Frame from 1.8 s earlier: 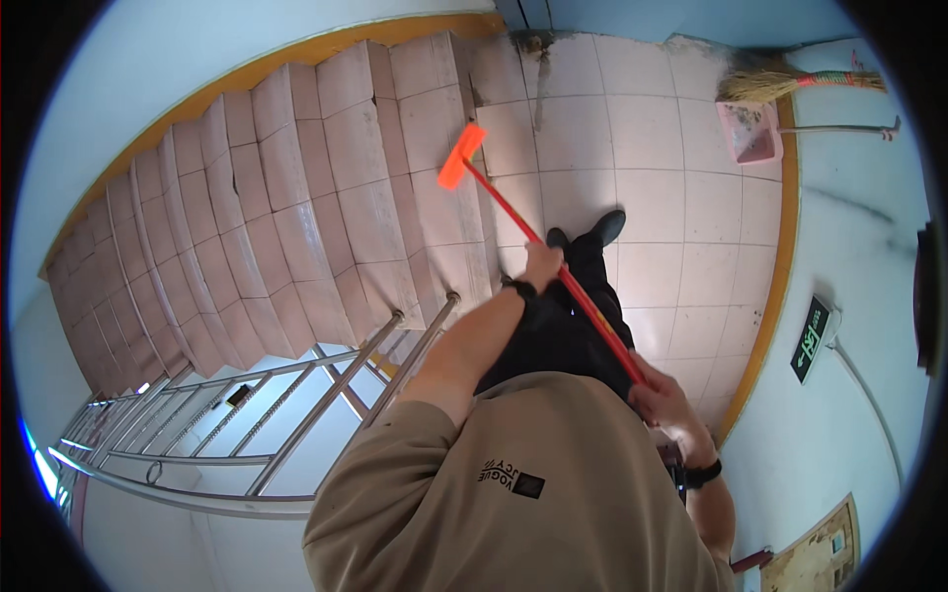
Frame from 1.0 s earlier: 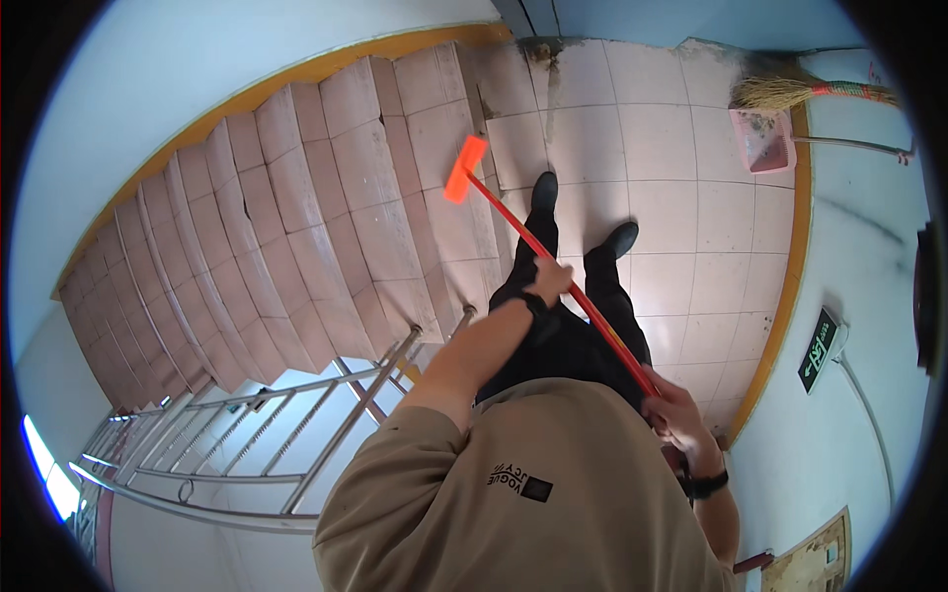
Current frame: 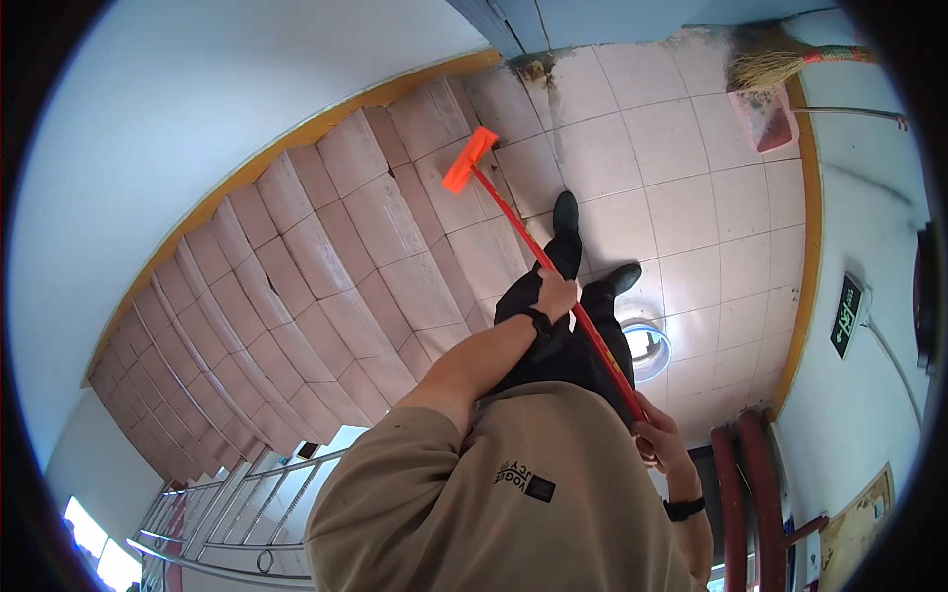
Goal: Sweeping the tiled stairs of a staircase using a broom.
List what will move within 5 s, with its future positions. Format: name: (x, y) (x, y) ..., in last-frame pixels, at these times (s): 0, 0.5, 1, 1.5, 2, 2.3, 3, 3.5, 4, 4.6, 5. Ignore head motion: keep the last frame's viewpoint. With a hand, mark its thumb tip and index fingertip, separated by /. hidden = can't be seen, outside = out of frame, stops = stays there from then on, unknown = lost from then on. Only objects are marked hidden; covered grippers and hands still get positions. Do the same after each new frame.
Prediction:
red-handled broom with orange head: (526, 238) (508, 202) (486, 168) (519, 225) (529, 236) (508, 200) (520, 221) (552, 273) (517, 224) (516, 215) (573, 298)
left hand: (567, 278)/(548, 275) (548, 241)/(537, 245) (520, 212)/(516, 215) (556, 261)/(542, 267) (573, 276)/(549, 273) (545, 240)/(536, 241) (562, 253)/(550, 259) (588, 302)/(572, 302) (555, 251)/(545, 260) (544, 255)/(538, 254) (608, 320)/(596, 324)
right hand: (637, 423)/(634, 390) (617, 387)/(616, 353) (599, 349)/(597, 314) (633, 406)/(629, 374) (645, 424)/(642, 391) (622, 386)/(620, 351) (632, 404)/(630, 371) (656, 446)/(653, 410) (627, 397)/(625, 362) (619, 392)/(620, 355) (677, 455)/(675, 422)

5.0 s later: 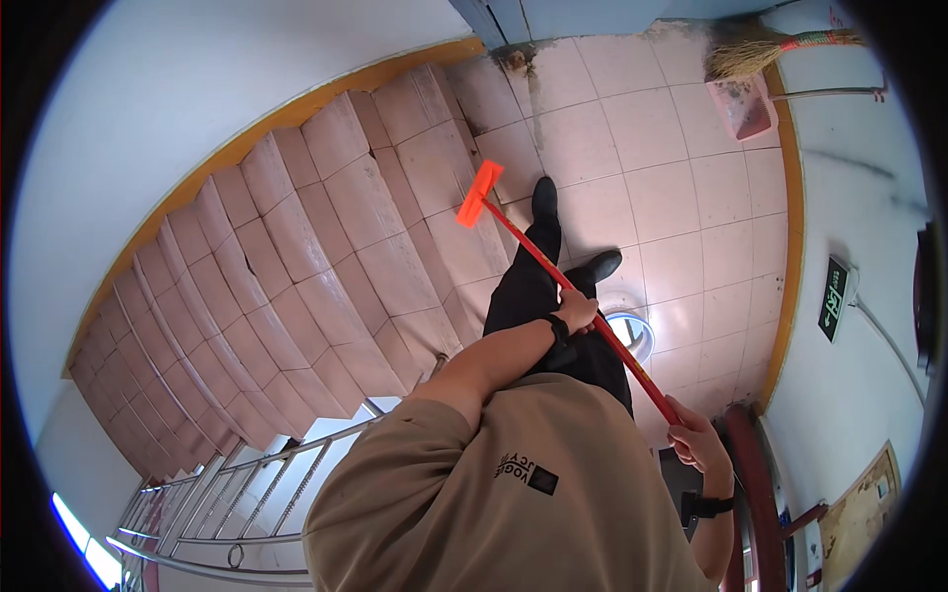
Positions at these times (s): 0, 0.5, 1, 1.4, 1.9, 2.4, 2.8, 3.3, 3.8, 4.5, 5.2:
red-handled broom with orange head: (551, 269) (532, 238) (492, 220) (540, 264) (496, 215) (481, 204) (540, 260) (512, 236) (523, 247) (529, 265) (536, 286)
left hand: (588, 297)/(576, 302) (568, 262)/(560, 268) (532, 247)/(526, 255) (579, 285)/(562, 286) (537, 243)/(527, 246) (524, 232)/(512, 232) (584, 281)/(576, 288) (554, 259)/(539, 263) (557, 273)/(553, 271) (558, 278)/(543, 275) (567, 292)/(550, 290)
right hand: (668, 428)/(663, 395) (653, 404)/(648, 370) (624, 368)/(617, 334) (669, 413)/(663, 381) (628, 370)/(622, 336) (613, 360)/(607, 326) (674, 413)/(669, 378) (646, 393)/(641, 358) (640, 400)/(636, 368) (641, 412)/(637, 379) (659, 425)/(654, 393)

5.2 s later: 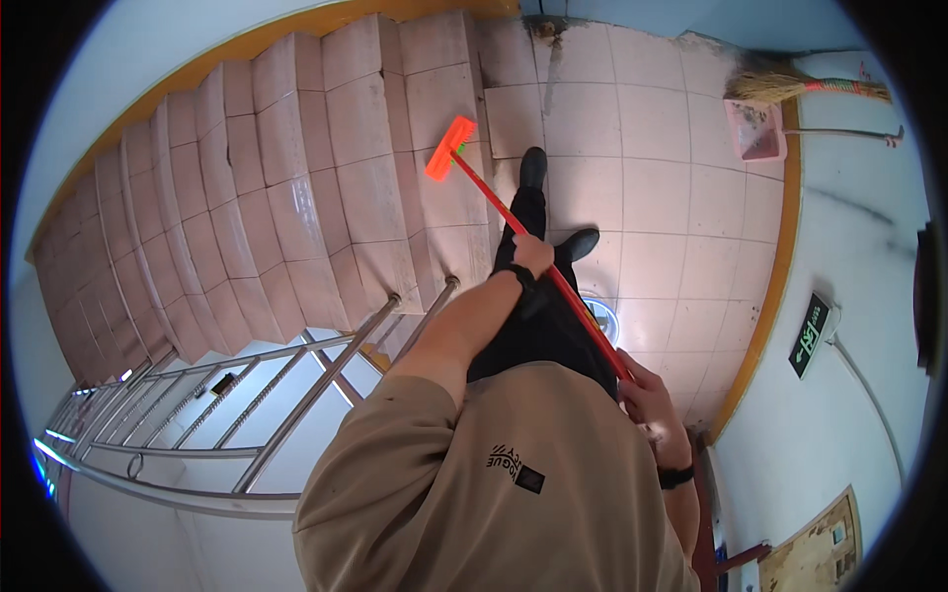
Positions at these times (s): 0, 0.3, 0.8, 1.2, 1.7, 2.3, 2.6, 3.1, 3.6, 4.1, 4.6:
red-handled broom with orange head: (512, 223) (541, 252) (500, 223) (524, 223) (506, 182) (415, 153) (466, 134) (499, 167) (485, 228) (473, 254) (455, 193)
left hand: (541, 247)/(524, 243) (571, 266)/(571, 276) (538, 241)/(539, 244) (562, 230)/(556, 233) (559, 182)/(564, 203) (453, 166)/(503, 167) unknown
right hand: (623, 395)/(621, 360) (659, 410)/(656, 377) (620, 381)/(617, 344) (672, 391)/(661, 369) (701, 297)/(696, 313) (595, 141)/(576, 141) (614, 110)/(582, 108) (613, 149)/(597, 150) (578, 200)/(562, 196) (526, 258)/(507, 239) (505, 187)/(495, 176)

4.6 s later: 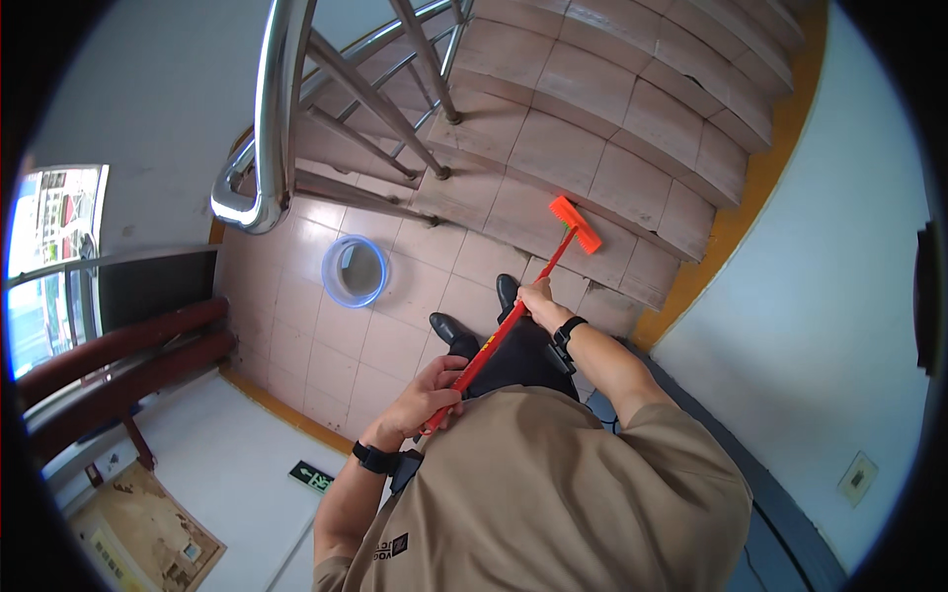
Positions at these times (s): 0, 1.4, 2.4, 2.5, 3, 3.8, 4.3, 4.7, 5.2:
red-handled broom with orange head: (539, 280) (477, 282) (438, 281) (432, 276) (437, 276) (444, 283) (458, 278) (483, 268) (470, 287)
left hand: (459, 397)/(467, 366) (413, 414)/(416, 392) (381, 443)/(380, 416) (371, 425)/(373, 405) (370, 418)/(378, 401) (362, 428)/(366, 407) (364, 412)/(376, 397) (390, 378)/(405, 371) (355, 398)/(374, 395)
right hand: (516, 292)/(528, 285) (479, 285)/(502, 267) (439, 303)/(457, 285) (435, 294)/(455, 274) (436, 295)/(449, 282) (438, 305)/(452, 293) (450, 297)/(455, 304) (479, 275)/(482, 286) (465, 308)/(471, 321)

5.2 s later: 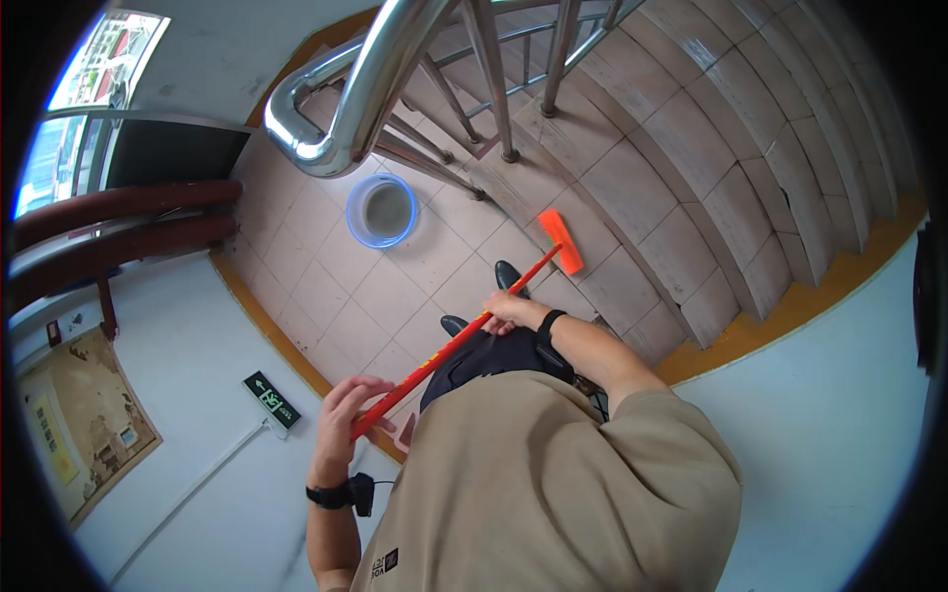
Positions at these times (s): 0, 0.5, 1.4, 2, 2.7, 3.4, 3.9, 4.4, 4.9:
red-handled broom with orange head: (504, 299) (513, 295) (493, 318) (509, 330) (527, 344) (542, 349) (566, 341) (548, 346) (520, 362)
left hand: (360, 384)/(379, 384) (380, 390)/(395, 388) (394, 446)/(405, 424) (414, 438)/(422, 412) (439, 465)/(444, 440) (451, 466)/(457, 440) (473, 453)/(479, 426) (461, 469)/(465, 443) (439, 484)/(443, 458)
right hand: (483, 305)/(484, 319) (494, 303)/(492, 317) (475, 321)/(511, 303) (485, 335)/(520, 315) (488, 357)/(516, 340) (498, 363)/(526, 341) (524, 349)/(543, 326) (504, 361)/(510, 354) (483, 374)/(488, 378)

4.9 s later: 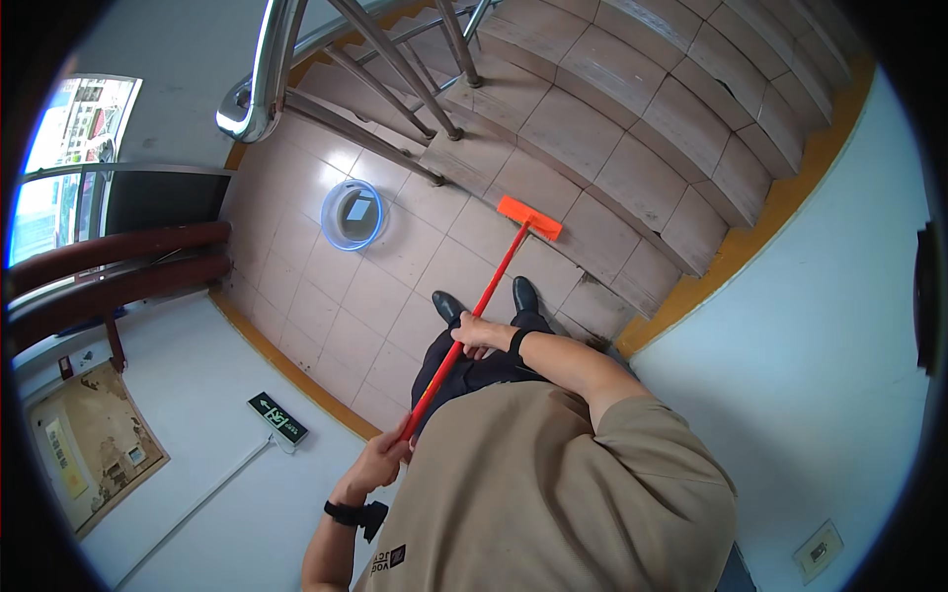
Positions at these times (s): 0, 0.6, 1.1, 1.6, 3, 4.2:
red-handled broom with orange head: (481, 303) (456, 253) (476, 261) (585, 294) hidden hidden
left hand: (406, 440)/(410, 413) (373, 375)/(382, 344) (429, 355)/(448, 325) (495, 288)/(507, 288) (520, 214)/(520, 214) (579, 199)/(585, 187)
right hand: (454, 332)/(462, 338) (449, 271)/(458, 255) (465, 273)/(483, 246) (605, 363)/(584, 325) (659, 298)/(662, 275) (675, 294)/(672, 277)

